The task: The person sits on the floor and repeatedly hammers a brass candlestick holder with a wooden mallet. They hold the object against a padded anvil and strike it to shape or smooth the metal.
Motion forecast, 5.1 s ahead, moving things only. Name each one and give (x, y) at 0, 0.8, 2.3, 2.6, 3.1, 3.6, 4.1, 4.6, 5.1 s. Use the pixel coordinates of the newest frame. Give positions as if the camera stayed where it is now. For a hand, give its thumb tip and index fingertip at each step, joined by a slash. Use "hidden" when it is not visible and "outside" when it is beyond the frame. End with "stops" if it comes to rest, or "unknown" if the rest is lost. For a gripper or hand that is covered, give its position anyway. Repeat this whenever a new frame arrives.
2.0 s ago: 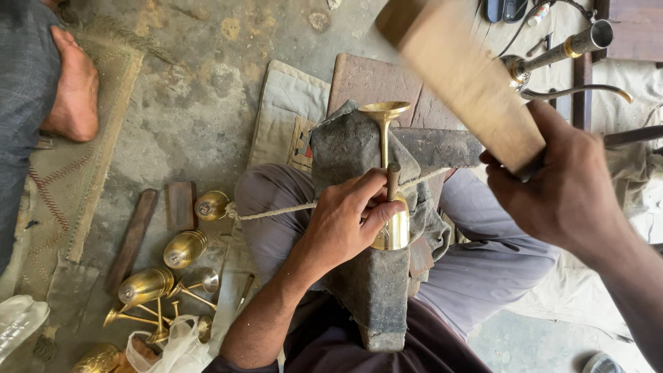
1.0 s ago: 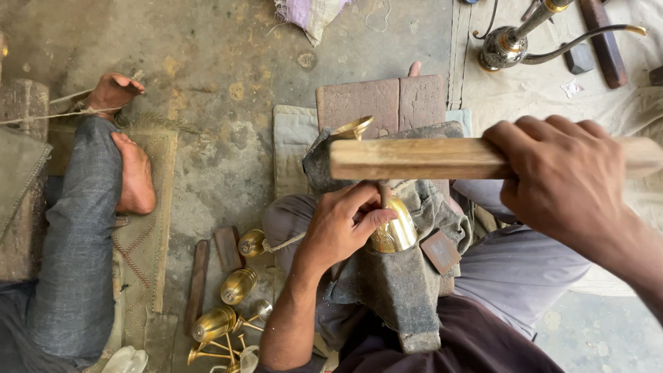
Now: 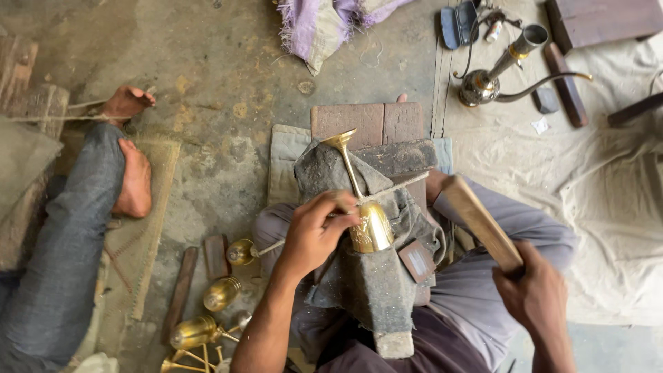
wooden bar mallet: (492, 236) (464, 327) (464, 327) (469, 330) (549, 227) (478, 185) (548, 196) (546, 177) (552, 195)
small metal chisel: (347, 210) outside (312, 288) (312, 238) (342, 193) (349, 195) (362, 205) (349, 201) (361, 209)
left hand: (355, 218)/(352, 210) outside (330, 291)/(320, 283) (329, 243)/(319, 233) (352, 205)/(347, 190) (355, 210)/(349, 193) (354, 214)/(366, 193) (354, 214)/(352, 199) (353, 218)/(362, 198)
right hand: (498, 269)/(511, 255) outside (464, 353)/(447, 330) (429, 295)/(451, 276) (488, 258)/(515, 235) (464, 187)/(457, 160) (474, 212)/(464, 200) (464, 201)/(454, 188) (468, 202)/(460, 194)

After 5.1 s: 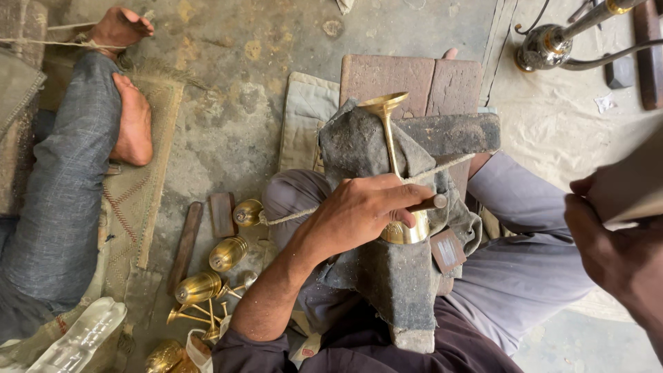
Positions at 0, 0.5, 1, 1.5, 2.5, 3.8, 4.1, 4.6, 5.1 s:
wooden bar mallet: (632, 192) (626, 180) (580, 195) (570, 203) (423, 203) (539, 153) (538, 131) (550, 117) (519, 119)
small metal chisel: (424, 205) (407, 195) (416, 202) (405, 200) (341, 207) (428, 176) (429, 172) (428, 167) (384, 161)
left hand: (409, 215)/(429, 192) (409, 210)/(414, 187) (405, 210)/(427, 190) (403, 212)/(412, 192) (364, 214)/(350, 201) (438, 195)/(423, 169) (438, 192)/(425, 166) (434, 190)/(425, 162) (405, 178)/(387, 170)
right hand: (580, 214)/(575, 203) (567, 209)/(560, 193) (577, 202)/(591, 184) (573, 212)/(592, 192) (407, 242)/(444, 219) (576, 168)/(579, 130) (578, 168)/(591, 135) (568, 175)/(582, 133) (570, 158)/(582, 124)

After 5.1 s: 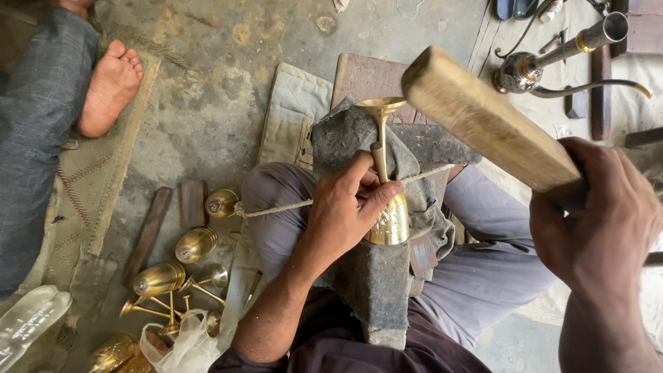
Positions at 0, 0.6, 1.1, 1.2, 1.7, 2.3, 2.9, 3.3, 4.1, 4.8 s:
wooden bar mallet: (513, 140) (489, 114) (495, 97) (476, 115) (542, 82) (502, 168) (488, 205) (453, 198) (488, 209) (554, 152)
small metal chisel: (380, 166) (395, 163) (382, 160) (383, 160) (384, 159) (401, 167) (404, 209) (392, 208) (393, 218) (424, 189)
engraved brass goblet: (386, 201) (386, 201) (386, 201) (386, 201) (386, 201) (386, 201) (414, 206) (407, 209) (423, 210) (447, 220)
left hand: (401, 185)/(382, 175) (405, 187)/(394, 161) (393, 183)/(381, 166) (394, 184)/(382, 164) (393, 182)/(380, 165) (403, 190)/(393, 173) (411, 228)/(409, 204) (402, 221)/(397, 209) (411, 236)/(398, 218) (445, 204)/(428, 186)
right hand: (554, 181)/(569, 151) (530, 157)/(537, 127) (516, 153)/(531, 129) (525, 154)/(525, 133) (504, 157)/(531, 123) (541, 188)/(543, 166) (427, 252)/(442, 220) (421, 251)/(456, 230) (451, 251)/(465, 223) (586, 213)/(624, 157)

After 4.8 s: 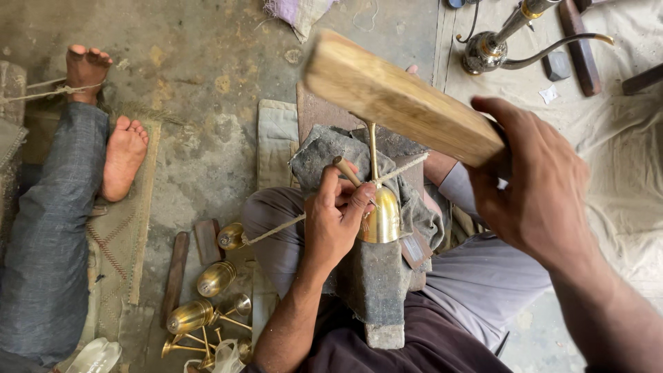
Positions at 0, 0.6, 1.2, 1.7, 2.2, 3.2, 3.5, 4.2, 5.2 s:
wooden bar mallet: (430, 116) (449, 139) (439, 134) (474, 147) (449, 135) (473, 143) (490, 170) (494, 179) (513, 191)
small metal chisel: (351, 176) (356, 180) (358, 182) (365, 183) (374, 179) (383, 184) (391, 196) (397, 192) (379, 157)
left hand: (370, 185)/(357, 173) (376, 191)/(365, 180) (379, 191)/(367, 183) (384, 192)/(370, 188) (390, 192)/(377, 183) (398, 200)/(387, 188) (402, 205)/(391, 192) (409, 205)/(398, 187) (388, 172)/(384, 158)
right hand: (476, 164)/(484, 106) (476, 134)/(482, 122) (506, 148)/(489, 127) (511, 155)/(498, 129) (521, 152)/(513, 127) (539, 180)/(525, 154) (521, 181)/(520, 151) (522, 196)/(523, 169) (483, 226)/(510, 209)

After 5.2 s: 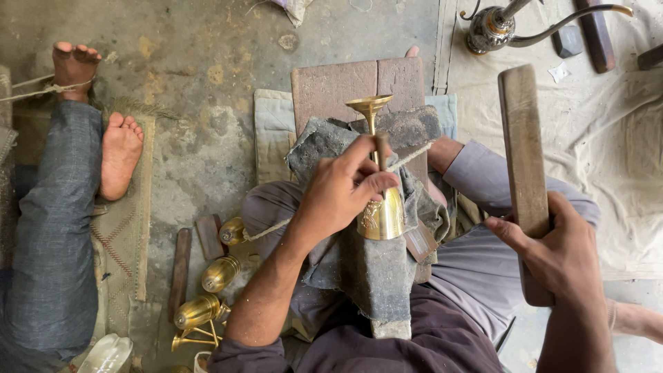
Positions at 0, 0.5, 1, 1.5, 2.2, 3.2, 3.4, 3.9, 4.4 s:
wooden bar mallet: (527, 186) (557, 158) (535, 153) (520, 174) (509, 169) (544, 136) (545, 125) (494, 180) (509, 161)
small metal chisel: (382, 157) (422, 161) (423, 166) (411, 168) (400, 171) (379, 183) (372, 181) (367, 189) (360, 192)
left hand: (393, 175)/(388, 158) (419, 182)/(425, 143) (408, 177)/(425, 156) (408, 182)/(413, 162) (400, 185)/(404, 168) (376, 198)/(378, 175) (372, 198)/(372, 175) (367, 206)/(366, 185) (362, 206)/(360, 183)
right hand: (494, 225)/(523, 205) (516, 216)/(535, 180) (536, 208)/(537, 174) (538, 205)/(549, 173) (539, 193)/(543, 159) (526, 193)/(536, 160) (523, 198)/(530, 159) (524, 199)/(525, 163) (505, 203)/(510, 164)

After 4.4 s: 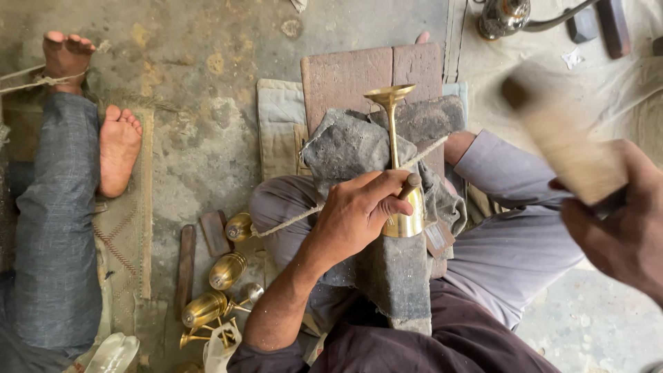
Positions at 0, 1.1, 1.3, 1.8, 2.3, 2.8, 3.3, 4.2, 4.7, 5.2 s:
wooden bar mallet: (575, 155) (590, 145) (575, 133) (563, 131) (571, 126) (567, 134) (562, 152) (599, 206) (589, 143) (553, 136)
small metal chisel: (406, 190) (402, 175) (418, 169) (433, 172) (438, 174) (431, 188) (434, 203) (426, 208) (437, 152) (435, 157)
left hand: (407, 205)/(407, 180) (420, 191)/(403, 161) (434, 187)/(417, 157) (451, 183)/(431, 160) (459, 186)/(431, 166) (456, 198)/(429, 183) (457, 206)/(440, 204) (445, 203)/(432, 198) (453, 170)/(438, 142) (449, 176)/(434, 150)
right hand: (568, 201)/(576, 159) (588, 200)/(615, 157) (622, 169)/(631, 134) (613, 138)/(595, 99) (609, 130)/(582, 101) (617, 137)/(599, 99) (609, 157)/(600, 122) (652, 210)/(650, 173) (602, 179)/(613, 149) (599, 151)/(592, 112)

